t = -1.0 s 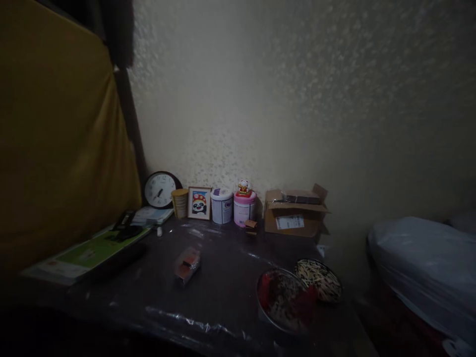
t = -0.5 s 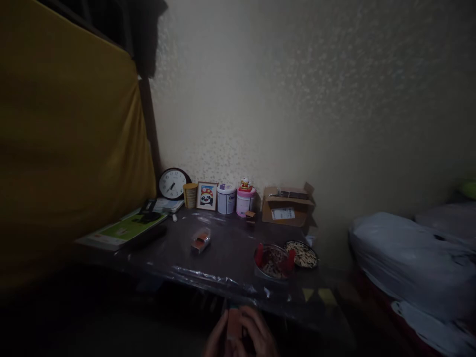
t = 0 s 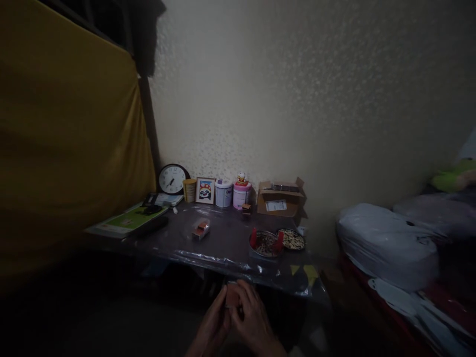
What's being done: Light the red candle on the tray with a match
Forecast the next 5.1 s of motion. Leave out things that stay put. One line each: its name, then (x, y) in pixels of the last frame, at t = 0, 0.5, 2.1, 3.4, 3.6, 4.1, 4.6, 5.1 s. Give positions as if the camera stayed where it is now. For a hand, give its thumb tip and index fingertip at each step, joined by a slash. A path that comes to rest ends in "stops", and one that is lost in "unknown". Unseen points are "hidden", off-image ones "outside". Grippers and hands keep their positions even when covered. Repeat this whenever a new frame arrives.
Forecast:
small brown matchbox: (233, 297) (237, 309) (233, 333) (235, 328) (235, 330) (235, 335) stops
left hand: (228, 290)/(233, 287) (234, 295)/(242, 295) (238, 314)/(246, 316) (239, 312)/(249, 312) (240, 313)/(249, 316) (240, 317)/(248, 328) unknown
right hand: (237, 306)/(230, 289) (244, 290)/(244, 298) (245, 323)/(242, 324) (246, 320)/(245, 329) (246, 323)/(244, 329) (249, 331)/(246, 336) stops

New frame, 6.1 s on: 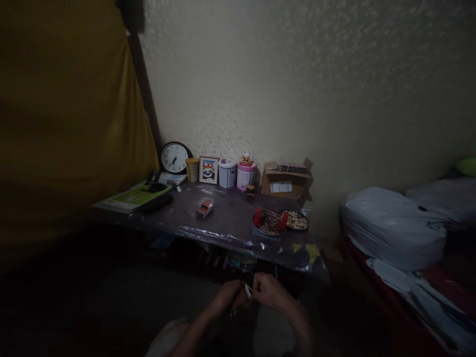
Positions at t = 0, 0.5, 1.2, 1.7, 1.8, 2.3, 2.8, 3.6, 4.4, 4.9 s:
small brown matchbox: (241, 297) (236, 280) (230, 274) (229, 279) (229, 281) (230, 281) (237, 277) (240, 272) stops
wooden matchstick: (251, 289) (252, 263) hidden hidden hidden hidden (247, 271) (253, 264) stops
left hand: (244, 284)/(250, 289) (234, 268)/(243, 262) (230, 268)/(236, 264) (230, 270)/(233, 273) (229, 271)/(231, 274) (232, 269)/(234, 274) (240, 271)/(243, 270) stops
right hand: (256, 291)/(255, 293) (257, 268)/(255, 265) (240, 273)/(242, 277) (237, 279)/(237, 284) (236, 282)/(235, 287) (233, 285)/(232, 290) (247, 269)/(250, 274) (258, 261)/(256, 263) (252, 267)/(250, 268) (252, 267)/(250, 268)

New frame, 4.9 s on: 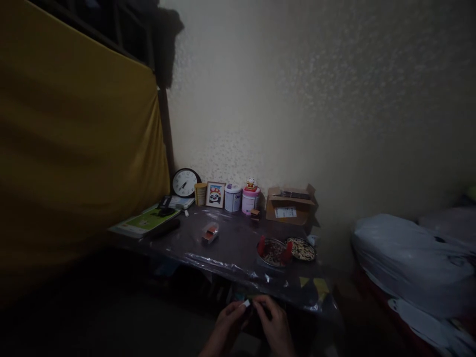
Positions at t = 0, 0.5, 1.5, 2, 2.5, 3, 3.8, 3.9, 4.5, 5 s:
small brown matchbox: (245, 307) (244, 304) (241, 297) (244, 303) (244, 303) (241, 301) (214, 310) (216, 311) stops
wooden matchstick: (253, 300) (255, 298) (269, 288) (253, 300) (255, 299) (269, 287) (281, 261) (281, 260) (272, 246) (268, 239)
left hand: (242, 307)/(246, 306) (241, 302)/(246, 302) (239, 297)/(245, 294) (241, 301)/(243, 297) (242, 302)/(245, 298) (241, 300)/(244, 297) (212, 307)/(217, 306) (213, 307)/(217, 307) (218, 309)/(223, 310) (217, 309)/(222, 310)
right hand: (255, 303)/(253, 304) (258, 297)/(255, 300) (273, 290)/(267, 291) (261, 304)/(256, 304) (264, 303)/(256, 300) (276, 292)/(271, 290) (289, 265)/(287, 265) (288, 263)/(285, 262) (278, 250)/(277, 249) (272, 242)/(272, 243)

